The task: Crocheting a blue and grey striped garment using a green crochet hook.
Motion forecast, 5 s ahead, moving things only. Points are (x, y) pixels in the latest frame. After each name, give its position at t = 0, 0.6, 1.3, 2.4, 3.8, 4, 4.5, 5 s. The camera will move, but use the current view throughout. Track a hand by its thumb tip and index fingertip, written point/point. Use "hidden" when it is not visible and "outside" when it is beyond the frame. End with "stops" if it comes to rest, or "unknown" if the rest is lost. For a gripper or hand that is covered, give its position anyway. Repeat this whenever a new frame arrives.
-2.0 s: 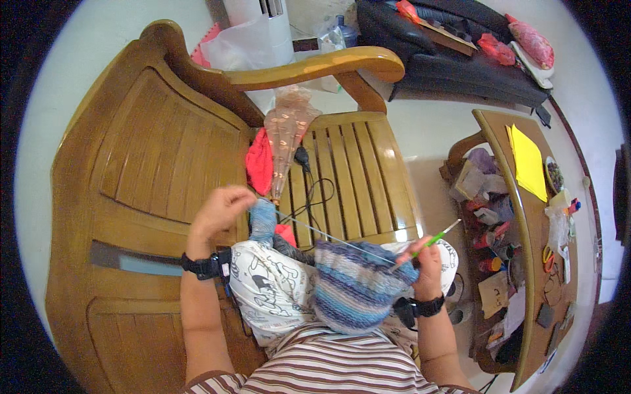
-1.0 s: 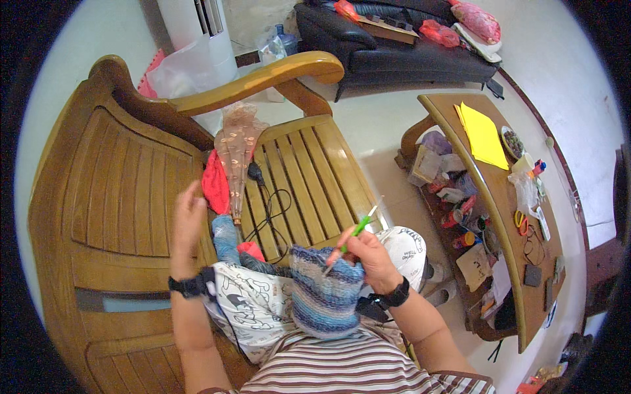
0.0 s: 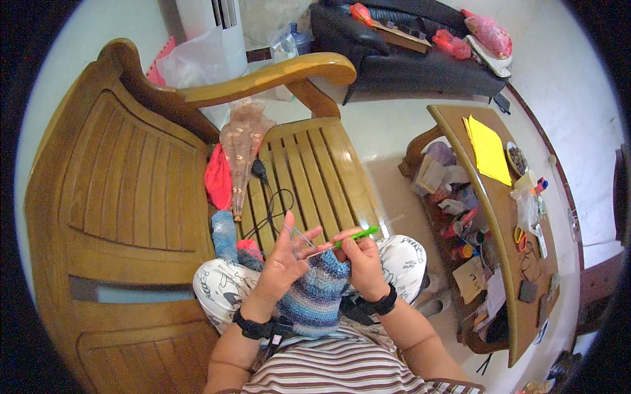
green crochet hook: (357, 235) (359, 274) (348, 280) (343, 231) (353, 228) (356, 229) (354, 259) (363, 267)
left hand: (299, 254)/(292, 215) (320, 266)/(303, 227) (320, 263)/(300, 223) (312, 272)/(299, 230) (312, 269)/(306, 233) (311, 269)/(306, 233) (309, 267)/(302, 231) (311, 271)/(313, 240)
right hand: (344, 240)/(334, 240) (333, 269)/(331, 260) (332, 263)/(330, 253) (331, 235)/(322, 235) (343, 235)/(336, 239) (343, 239)/(337, 241) (335, 263)/(331, 257) (338, 268)/(337, 261)

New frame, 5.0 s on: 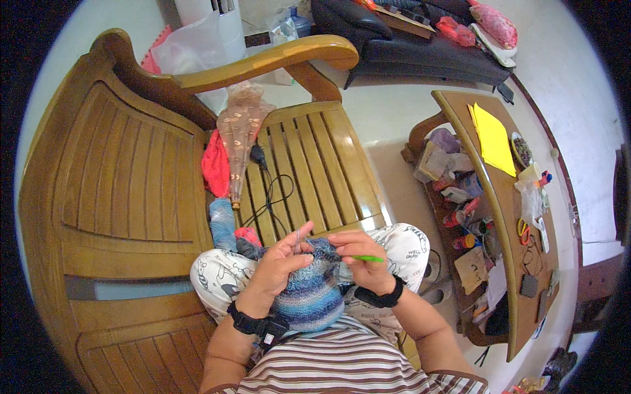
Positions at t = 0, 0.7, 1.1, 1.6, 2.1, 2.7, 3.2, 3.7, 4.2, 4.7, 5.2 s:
green crochet hook: (365, 258) (356, 240) (361, 231) (342, 282) (365, 230) (346, 264) (369, 235) (352, 250) (359, 222) (354, 259) (347, 272)
left hand: (311, 262)/(313, 229) (314, 264)/(311, 252) (279, 229)/(293, 239) (318, 255)/(301, 217) (314, 267)/(318, 230) (317, 250)/(303, 220) (314, 264)/(316, 232) (312, 258)/(300, 221) (311, 264)/(304, 223) (307, 260)/(295, 220) (304, 261)/(291, 224)
right hand: (339, 259)/(338, 252) (337, 243)/(330, 241) (345, 239)/(338, 237) (326, 263)/(320, 255) (358, 233)/(348, 234) (325, 256)/(322, 245) (361, 238)/(353, 239) (332, 247)/(328, 239) (348, 229)/(340, 232) (333, 259)/(326, 251) (330, 275)/(326, 266)

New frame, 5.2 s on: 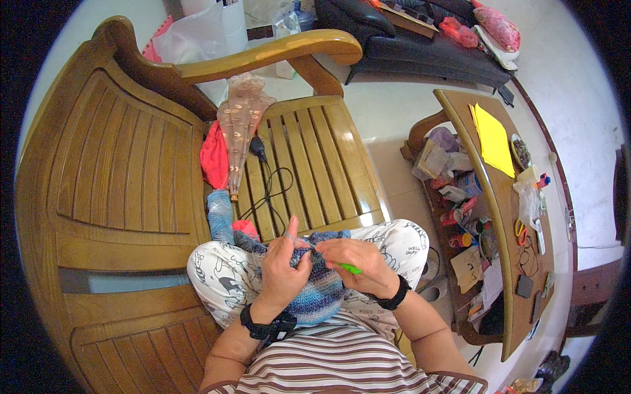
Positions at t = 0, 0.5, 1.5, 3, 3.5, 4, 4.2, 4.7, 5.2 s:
green crochet hook: (348, 267) (356, 262) (356, 227) (347, 260) (367, 225) (352, 238) (349, 227) (354, 229) (377, 233)
left hand: (304, 255)/(293, 217) (310, 256)/(306, 219) (287, 231)/(294, 210) (319, 246)/(308, 213) (314, 260)/(321, 238) (312, 249)/(322, 259) (320, 252)/(329, 265) (277, 233)/(299, 227) (203, 223)/(206, 222)
right hand: (331, 269)/(328, 260) (329, 258)/(327, 250) (339, 235)/(333, 232) (324, 251)/(323, 240) (356, 232)/(348, 232) (331, 234)/(326, 229) (331, 229)/(326, 224) (337, 231)/(331, 224) (365, 235)/(359, 230)

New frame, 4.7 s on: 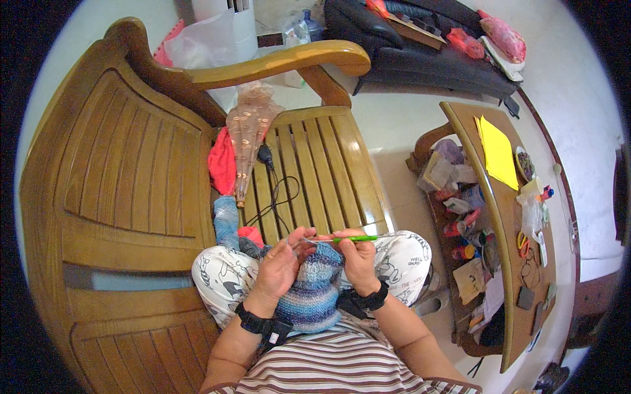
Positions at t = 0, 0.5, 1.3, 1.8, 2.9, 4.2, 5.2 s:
green crochet hook: (357, 238) (379, 243) (427, 240) (437, 240) (357, 228) (358, 249) (363, 232)
blue and grey striped crochet garment: (312, 292) (316, 286) (349, 285) (359, 283) (325, 291) (318, 292) (316, 290)
left hand: (281, 241)/(304, 235) (210, 227)/(212, 227) (159, 168)/(159, 166) (123, 168)/(124, 157) (299, 273)/(299, 228) (323, 257)/(311, 224) (318, 266)/(306, 223)
right hand: (341, 240)/(335, 233) (367, 244)/(362, 240) (422, 242)/(411, 245) (436, 242)/(426, 244) (347, 237)/(334, 238) (336, 249)/(334, 238) (347, 243)/(340, 244)

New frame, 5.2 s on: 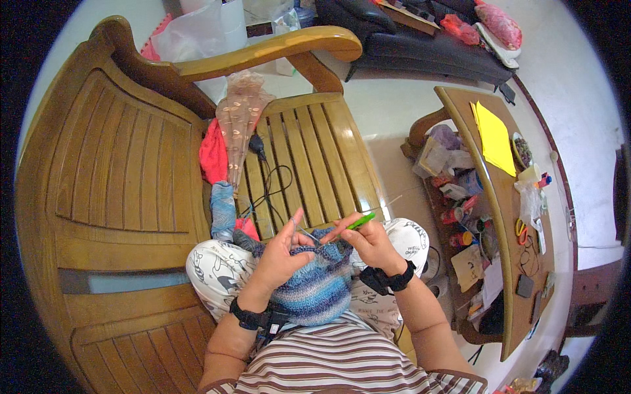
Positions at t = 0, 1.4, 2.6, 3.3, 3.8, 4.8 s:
green crochet hook: (359, 222) (357, 247) (363, 222) (346, 224) (345, 217) (329, 273)
left hand: (313, 257)/(301, 213) (311, 250)/(294, 208) (315, 255)/(312, 218) (308, 255)/(303, 217) (303, 259)/(301, 218) (294, 252)/(282, 214)
right hand: (342, 233)/(336, 234) (338, 246)/(333, 242) (350, 228)/(341, 229) (336, 227)/(328, 226) (337, 222)/(329, 225) (314, 262)/(310, 252)

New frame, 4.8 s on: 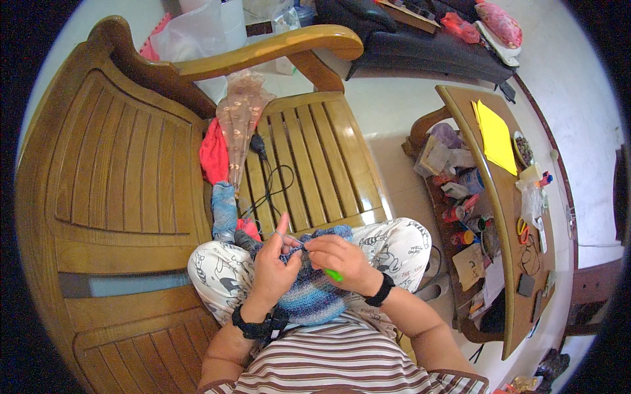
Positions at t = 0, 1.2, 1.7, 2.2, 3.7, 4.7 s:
green crochet hook: (332, 274) (348, 233) (354, 236) (352, 265) (346, 259) (361, 241)
left hand: (296, 253)/(284, 215) (301, 253)/(302, 246) (309, 239)/(287, 195) (313, 251)/(308, 214) (321, 244)/(295, 194) (210, 190)/(215, 182)
right hand: (317, 263)/(313, 254) (332, 240)/(325, 237) (334, 241)/(330, 234) (327, 259)/(326, 251) (329, 244)/(328, 234) (344, 242)/(339, 236)

